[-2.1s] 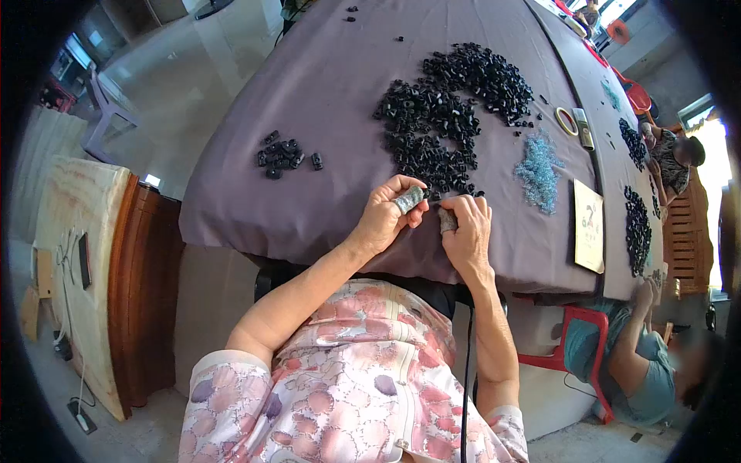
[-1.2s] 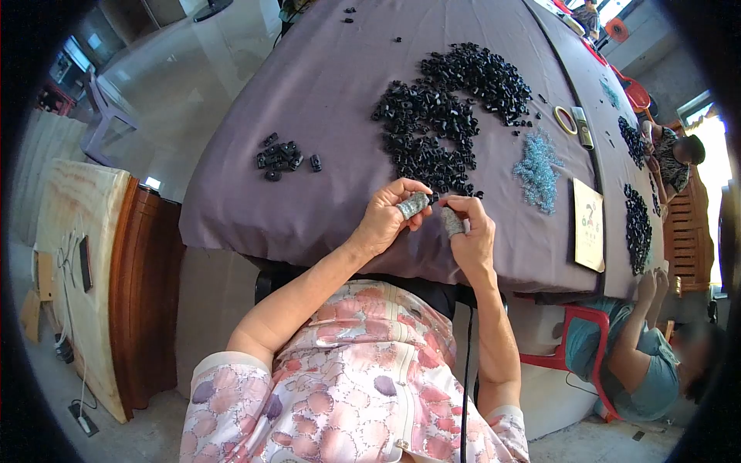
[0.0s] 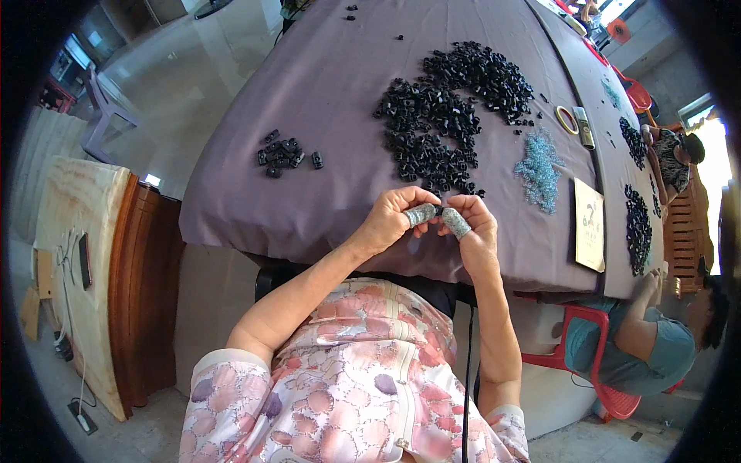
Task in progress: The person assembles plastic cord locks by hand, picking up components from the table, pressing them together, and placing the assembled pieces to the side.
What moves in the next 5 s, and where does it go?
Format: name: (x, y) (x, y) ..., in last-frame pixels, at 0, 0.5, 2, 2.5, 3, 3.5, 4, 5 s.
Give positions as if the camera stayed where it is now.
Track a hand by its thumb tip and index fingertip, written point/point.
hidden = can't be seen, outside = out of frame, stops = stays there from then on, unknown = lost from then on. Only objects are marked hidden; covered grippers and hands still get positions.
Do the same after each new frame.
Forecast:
black plastic cord lock body: (438, 211) (437, 222) (438, 228) (437, 223) (435, 218) (436, 217) hidden hidden
left hand: (430, 212)/(439, 205) (430, 219)/(439, 217) (424, 229)/(438, 228) (429, 215)/(438, 209) (427, 199)/(438, 203) (430, 201)/(441, 205) (433, 218)/(440, 203) (347, 159)/(350, 147)
right hand: (447, 212)/(447, 207) (444, 225)/(451, 224) (434, 235)/(447, 233) (426, 230)/(436, 217) (423, 231)/(434, 210) (425, 226)/(437, 208) (421, 231)/(430, 208) (455, 210)/(455, 206)

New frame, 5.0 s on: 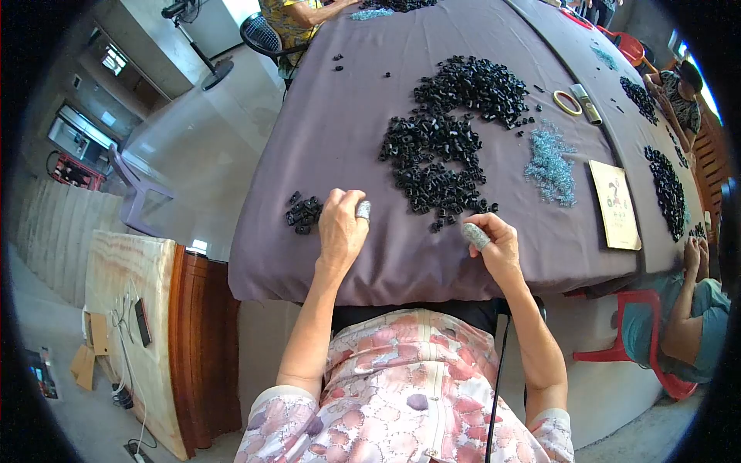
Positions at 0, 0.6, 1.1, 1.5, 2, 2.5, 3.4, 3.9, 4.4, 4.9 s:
left hand: (360, 206)/(360, 195) (407, 179)/(413, 167) (429, 169)/(435, 162) (447, 165)/(448, 156) (444, 156)/(448, 151) (424, 221)/(432, 211) (432, 232)/(439, 214) (430, 231)/(439, 218) (433, 234)/(444, 218) (437, 238)/(448, 225)
right hand: (466, 230)/(465, 226) (463, 233)/(461, 229) (462, 236)/(459, 229) (461, 239)/(458, 230) (460, 236)/(458, 229) (481, 237)/(471, 217) (462, 241)/(455, 225) (459, 241)/(454, 228) (463, 232)/(459, 223) (458, 232)/(455, 229)

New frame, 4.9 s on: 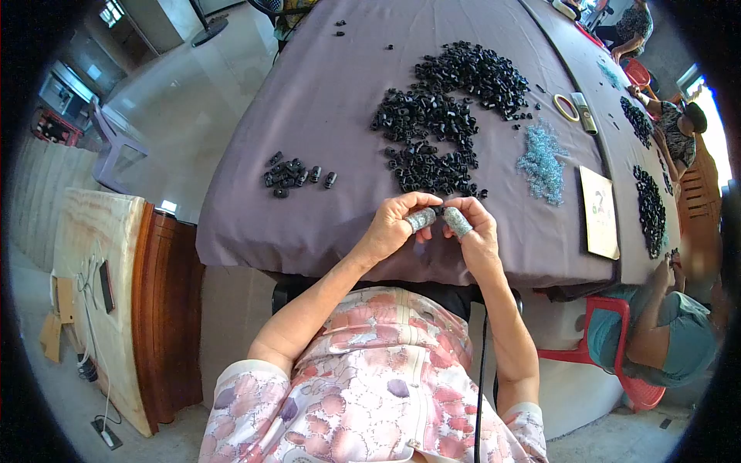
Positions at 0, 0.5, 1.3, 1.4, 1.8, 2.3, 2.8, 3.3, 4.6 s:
right hand: (448, 213)/(446, 210) (473, 208)/(473, 192) (538, 208)/(537, 194) (534, 208)/(534, 193) (524, 211)/(521, 193) (500, 205)/(501, 193) (465, 230)/(456, 208) (452, 224)/(448, 213) (488, 206)/(488, 197)

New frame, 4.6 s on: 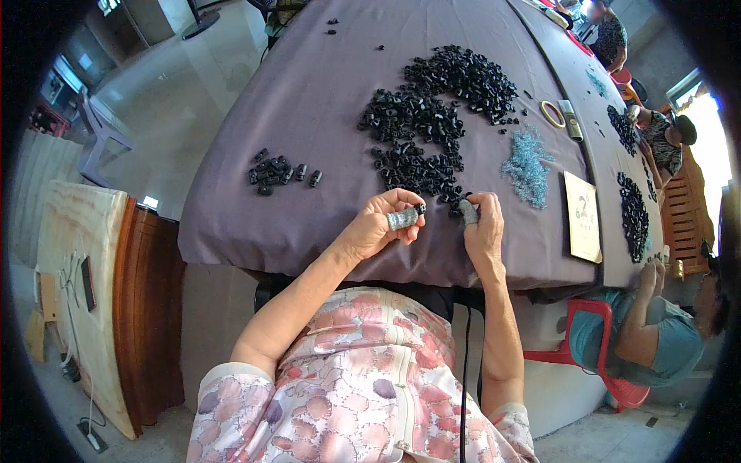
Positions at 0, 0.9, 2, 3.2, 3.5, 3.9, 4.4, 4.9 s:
black plastic cord lock body: (420, 210) (422, 211) (425, 219) (426, 228) (424, 233) (424, 229) (423, 225) (425, 220)
small black cord lock plunger: (465, 197) (434, 212) (429, 219) hidden hidden hidden hidden hidden
left hand: (411, 215)/(420, 203) (414, 212)/(423, 204) (418, 220)/(426, 217) (417, 231)/(423, 228) (415, 237)/(424, 234) (412, 234)/(422, 231) (414, 217)/(422, 210) (412, 208)/(421, 205)
right hand: (473, 208)/(473, 199) (439, 214)/(435, 205) (431, 223)/(434, 221) (426, 233)/(435, 234) (423, 242)/(432, 240) (418, 240)/(431, 236) (415, 238)/(424, 220) (417, 233)/(422, 209)

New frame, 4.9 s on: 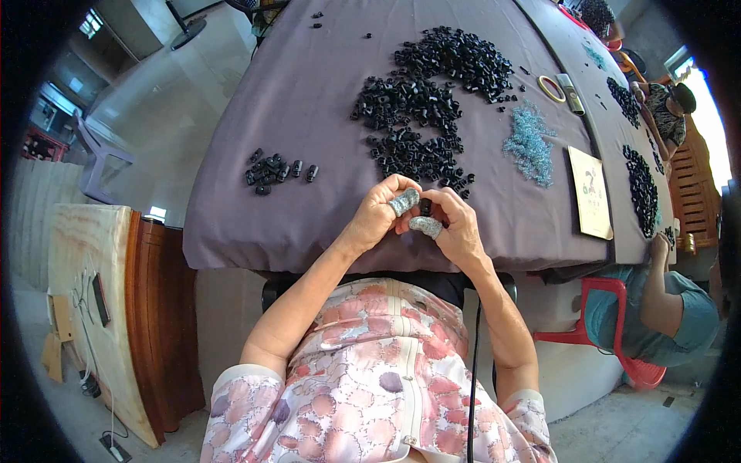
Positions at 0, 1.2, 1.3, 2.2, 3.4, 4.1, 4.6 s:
black plastic cord lock body: (425, 206) (424, 210) hidden hidden hidden hidden (318, 175)
left hand: (411, 195)/(419, 191) (416, 202)/(424, 195) (418, 206)/(425, 197) (414, 211)/(422, 195) (363, 145)/(378, 135) (354, 132)/(361, 122) (401, 195)/(417, 180)
right hand: (418, 221)/(421, 195) (422, 221)/(423, 200) (422, 222)/(423, 203) (417, 225)/(415, 199) (429, 221)/(419, 208) (429, 216)/(426, 205) (496, 194)/(488, 174)

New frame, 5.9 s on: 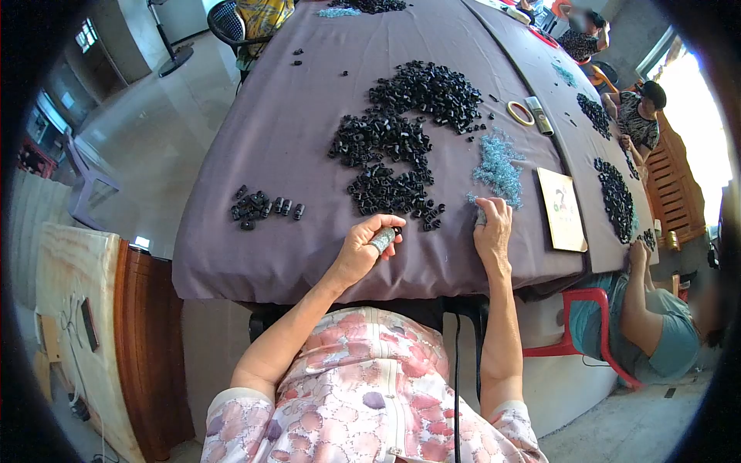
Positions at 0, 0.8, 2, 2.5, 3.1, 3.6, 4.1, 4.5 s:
right hand: (487, 219)/(480, 202) (486, 220)/(483, 198) (456, 217)/(457, 212) (426, 242)/(412, 227) (411, 239)/(404, 224) (443, 223)/(436, 208) (422, 234)/(408, 210) (431, 235)/(416, 212)

